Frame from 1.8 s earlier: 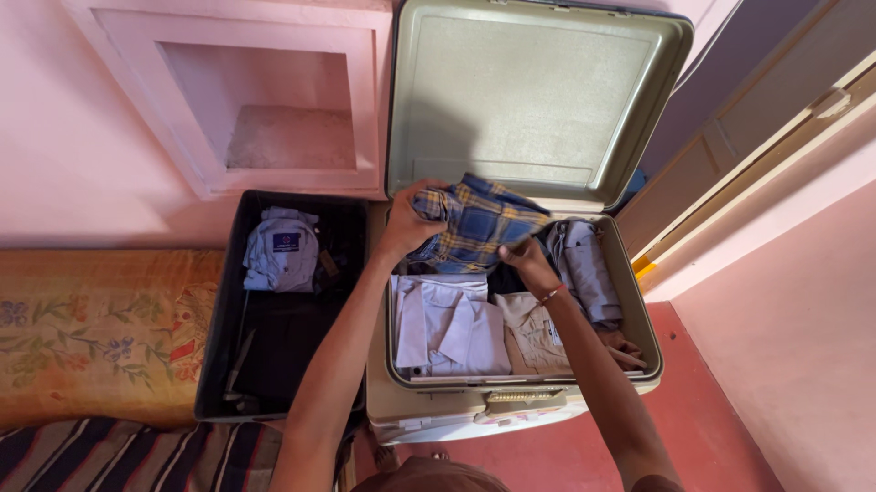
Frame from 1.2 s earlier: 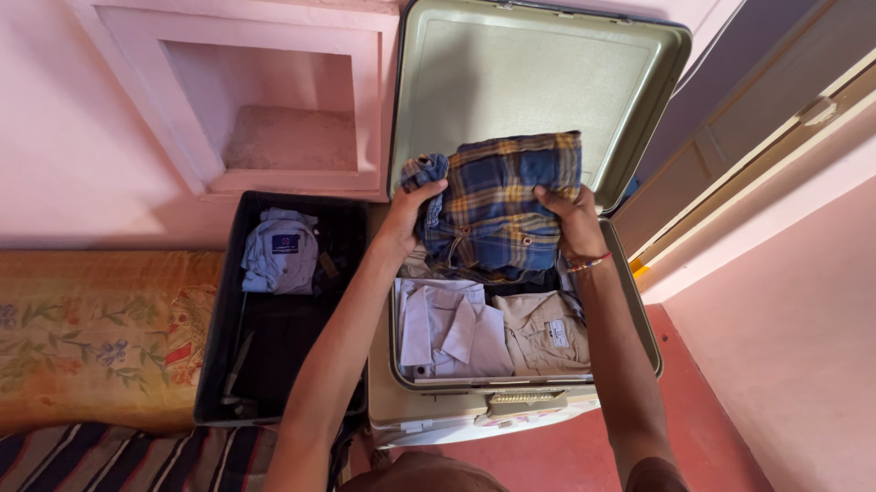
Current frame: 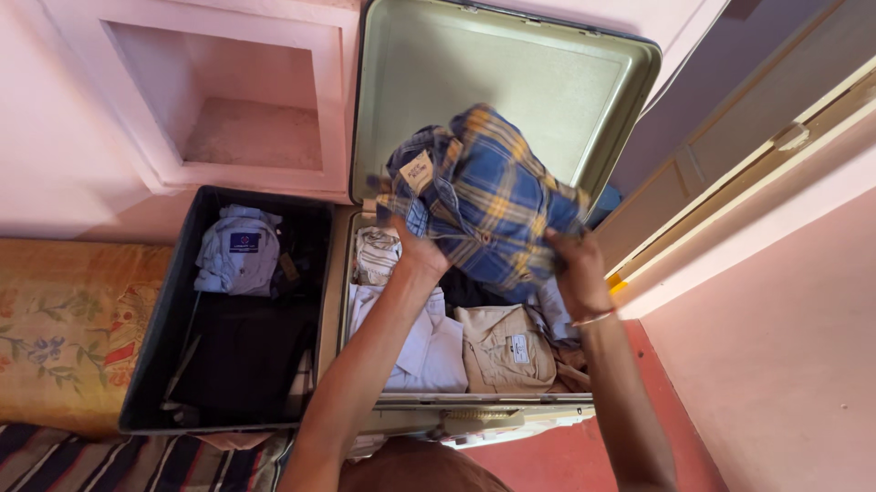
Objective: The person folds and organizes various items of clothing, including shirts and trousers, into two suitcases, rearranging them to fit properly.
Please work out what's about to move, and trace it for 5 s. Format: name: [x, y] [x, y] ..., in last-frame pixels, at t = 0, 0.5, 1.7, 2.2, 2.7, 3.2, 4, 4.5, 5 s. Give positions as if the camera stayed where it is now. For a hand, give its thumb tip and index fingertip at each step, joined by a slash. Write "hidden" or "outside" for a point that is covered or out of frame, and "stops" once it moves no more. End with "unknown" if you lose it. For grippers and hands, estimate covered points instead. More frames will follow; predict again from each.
blue and yellow plaid shirt: [486, 201] [464, 246] [442, 281] [464, 275] [491, 289] [495, 295] [453, 285] [490, 292] [491, 284]
left hand: [405, 175]/[449, 161] [522, 250]/[502, 253] [348, 255]/[366, 246] [467, 284]/[460, 263] [481, 312]/[480, 263] [442, 253]/[447, 246] [341, 280]/[335, 264] [541, 328]/[540, 310] [447, 278]/[433, 255]
right hand: [550, 229]/[567, 213] [526, 243]/[510, 239] [540, 270]/[559, 247] [476, 288]/[485, 243] [540, 321]/[525, 303] [532, 347]/[528, 334] [443, 307]/[422, 282] [498, 377]/[496, 361] [476, 321]/[480, 269]

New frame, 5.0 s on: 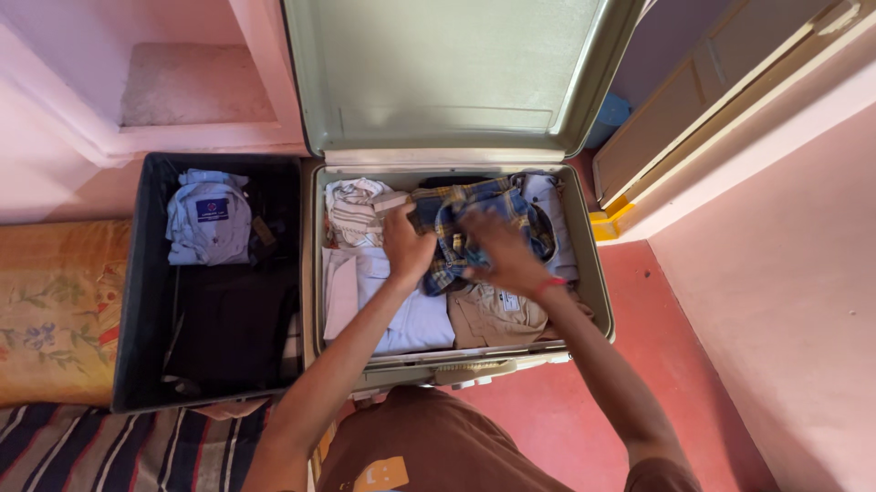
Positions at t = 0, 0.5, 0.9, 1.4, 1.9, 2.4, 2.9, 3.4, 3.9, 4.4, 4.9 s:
blue and yellow plaid shirt: [476, 232] [475, 228] [529, 185] [515, 182] [475, 196] [397, 201] [399, 212] [408, 201] [419, 217] [417, 142] [363, 210]
left hand: [430, 229]/[412, 206] [435, 208]/[416, 189] [464, 205]/[461, 172] [465, 205]/[473, 184] [407, 189]/[419, 184] [338, 157]/[345, 153] [335, 216]/[333, 199] [354, 180]/[400, 174] [374, 205]/[412, 199] [403, 295]/[390, 265] [371, 276]/[371, 270]
right hand: [463, 274]/[462, 218] [443, 296]/[456, 214] [567, 188]/[569, 166] [576, 179]/[565, 159] [566, 192]/[531, 159] [456, 202]/[449, 191] [440, 202]/[431, 199] [426, 214]/[418, 187] [442, 227]/[449, 189] [428, 185]/[451, 133] [366, 243]/[341, 222]

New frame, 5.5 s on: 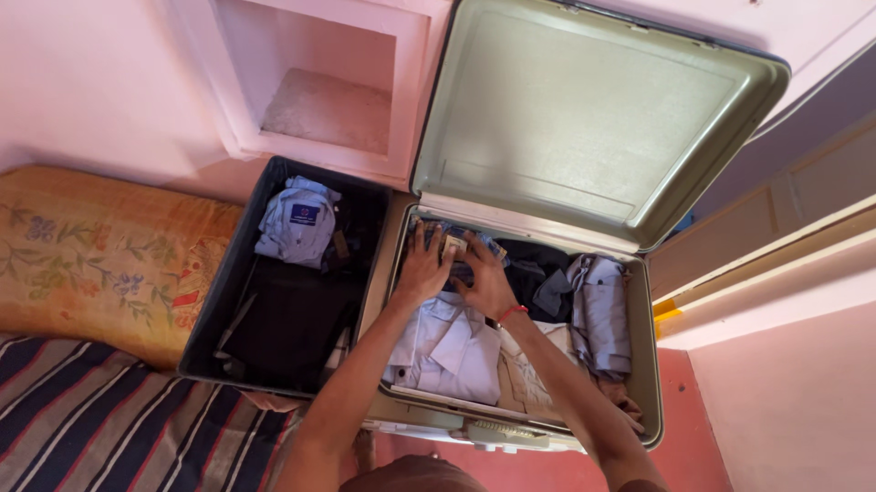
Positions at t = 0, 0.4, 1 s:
left hand: [453, 255]/[438, 227] [451, 297]/[455, 236] [460, 266]/[456, 232]

